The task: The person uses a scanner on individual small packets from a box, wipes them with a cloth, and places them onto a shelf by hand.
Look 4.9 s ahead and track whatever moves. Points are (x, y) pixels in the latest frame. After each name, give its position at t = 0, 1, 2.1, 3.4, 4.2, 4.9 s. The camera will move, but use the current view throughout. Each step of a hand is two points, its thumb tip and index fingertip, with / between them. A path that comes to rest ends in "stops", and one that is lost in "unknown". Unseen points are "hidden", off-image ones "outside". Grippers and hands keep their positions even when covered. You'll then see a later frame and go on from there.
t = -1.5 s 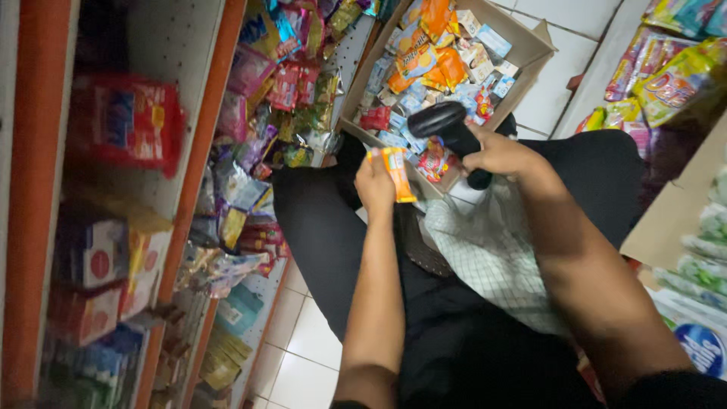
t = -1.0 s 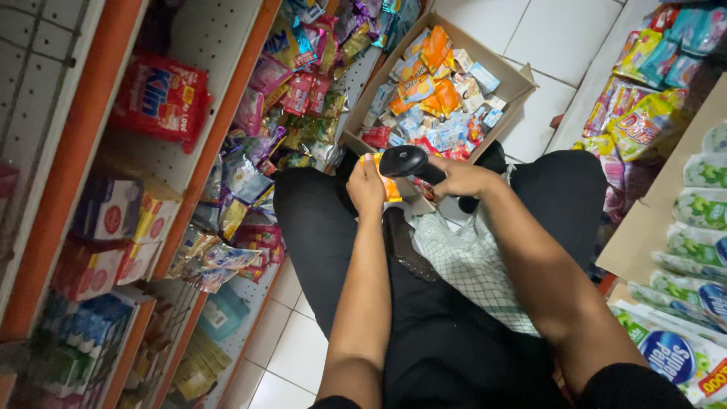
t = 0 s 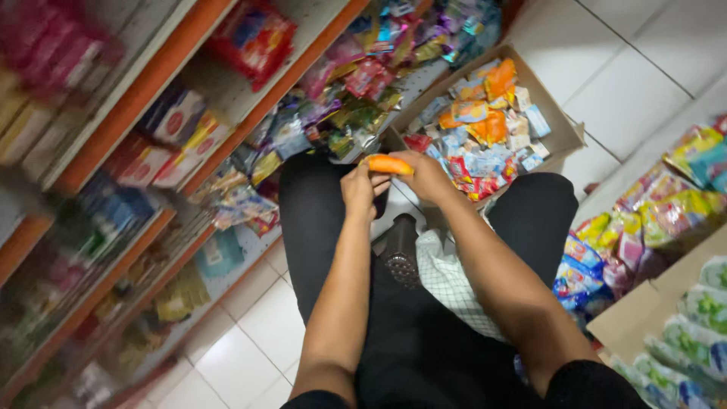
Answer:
white and green checked cloth: (452, 278) (452, 278) hidden (476, 235) (504, 154) (503, 113)
orange soap packet: (389, 165) outside outside hidden hidden hidden
orange soap packet: hidden hidden hidden hidden (449, 86) (443, 123)
left hand: (364, 161)/(376, 162) outside outside (406, 144)/(408, 145) (445, 94)/(446, 105) (453, 135)/(457, 133)
right hand: (396, 178)/(392, 156) outside outside (399, 229)/(415, 222) (509, 152)/(505, 157) (460, 130)/(457, 135)

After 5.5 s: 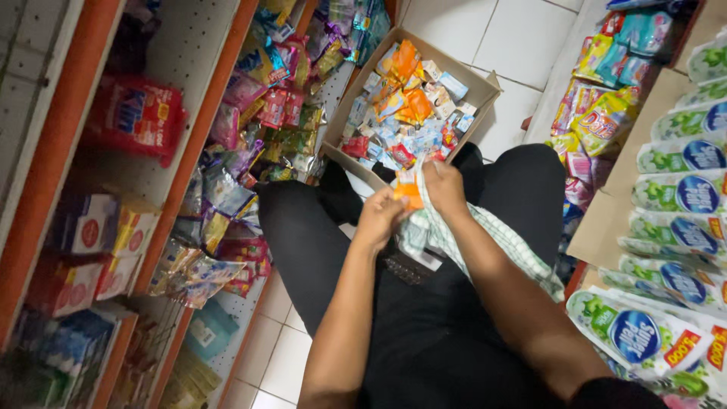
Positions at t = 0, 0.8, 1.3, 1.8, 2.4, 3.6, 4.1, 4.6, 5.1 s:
black handheld barcode scanner: hidden hidden hidden hidden hidden hidden (397, 167) (427, 163) (401, 122)
white and green checked cloth: (471, 231) (470, 235) (436, 233) (396, 265) (398, 299) (430, 288) stops
orange soap packet: (407, 193) (401, 204) (407, 207) (356, 248) (339, 255) (274, 236) (346, 193) (343, 214) (332, 191)
left hand: (405, 197)/(400, 202) (403, 185)/(410, 182) (393, 230)/(400, 221) (329, 269)/(339, 263) (299, 303)/(303, 294) (186, 298)/(254, 273) (330, 193)/(329, 180) (324, 199)/(325, 190) (306, 194)/(311, 185)
right hand: (427, 161)/(425, 173) (404, 189)/(404, 180) (422, 180)/(414, 191) (342, 242)/(343, 246) (343, 298)/(343, 290) (285, 299)/(282, 295) (401, 148)/(401, 149) (392, 165)/(403, 167) (419, 189)/(411, 155)

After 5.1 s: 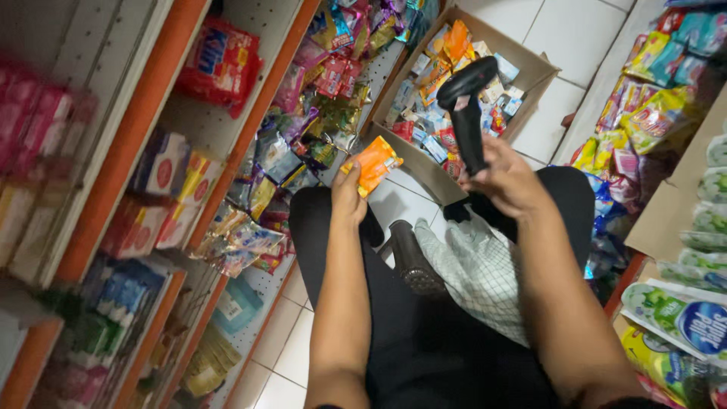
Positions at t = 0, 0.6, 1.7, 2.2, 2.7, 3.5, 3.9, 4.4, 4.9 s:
black handheld barcode scanner: (466, 102) (418, 162) (429, 170) hidden hidden hidden hidden hidden hidden
orange soap packet: (373, 165) (364, 171) (361, 173) (354, 175) (327, 242) hidden outside outside hidden
left hand: (355, 162)/(360, 153) (347, 167)/(352, 158) (343, 168)/(348, 162) (339, 176)/(359, 180) (310, 244)/(316, 236) unknown
right hand: (477, 172)/(473, 137) (420, 225)/(411, 203) (426, 186)/(430, 172) (420, 170)/(426, 155) (335, 239)/(327, 220) unknown

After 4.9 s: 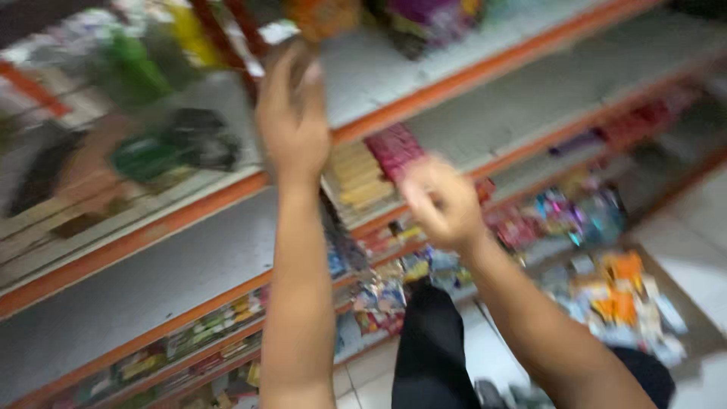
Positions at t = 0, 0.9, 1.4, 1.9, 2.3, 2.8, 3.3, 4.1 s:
white and green checked cloth: (528, 396) (543, 395) (573, 371) (584, 358) (599, 358) (553, 364) (540, 364) (570, 371)
orange soap packet: (578, 252) (578, 252) (578, 252) (579, 264) (574, 279) (567, 302) (532, 295) hidden
left hand: (312, 88)/(307, 70) (586, 267)/(580, 268) (567, 255)/(567, 258) (575, 270)/(571, 271) (569, 296)/(562, 301) (553, 293)/(547, 295) (518, 279)/(516, 280) (533, 278)/(555, 287)
right hand: (416, 196)/(416, 194) (549, 373)/(558, 373) (607, 341)/(611, 337) (622, 311)/(629, 305) (585, 287)/(592, 268) (612, 287)/(590, 294) (606, 294)/(583, 311) (547, 281)/(550, 270)

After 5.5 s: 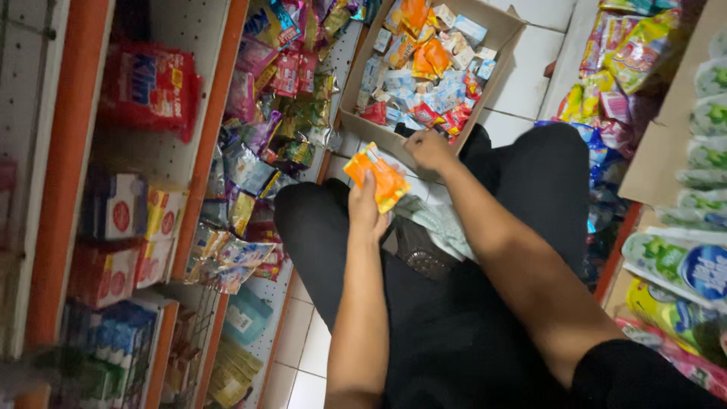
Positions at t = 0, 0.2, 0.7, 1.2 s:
black handheld barcode scanner: (407, 132) (415, 126) (432, 129) (422, 115)
right hand: (404, 144)/(410, 146) (400, 130)/(407, 124) (393, 131)/(403, 121) (422, 108)/(439, 100)

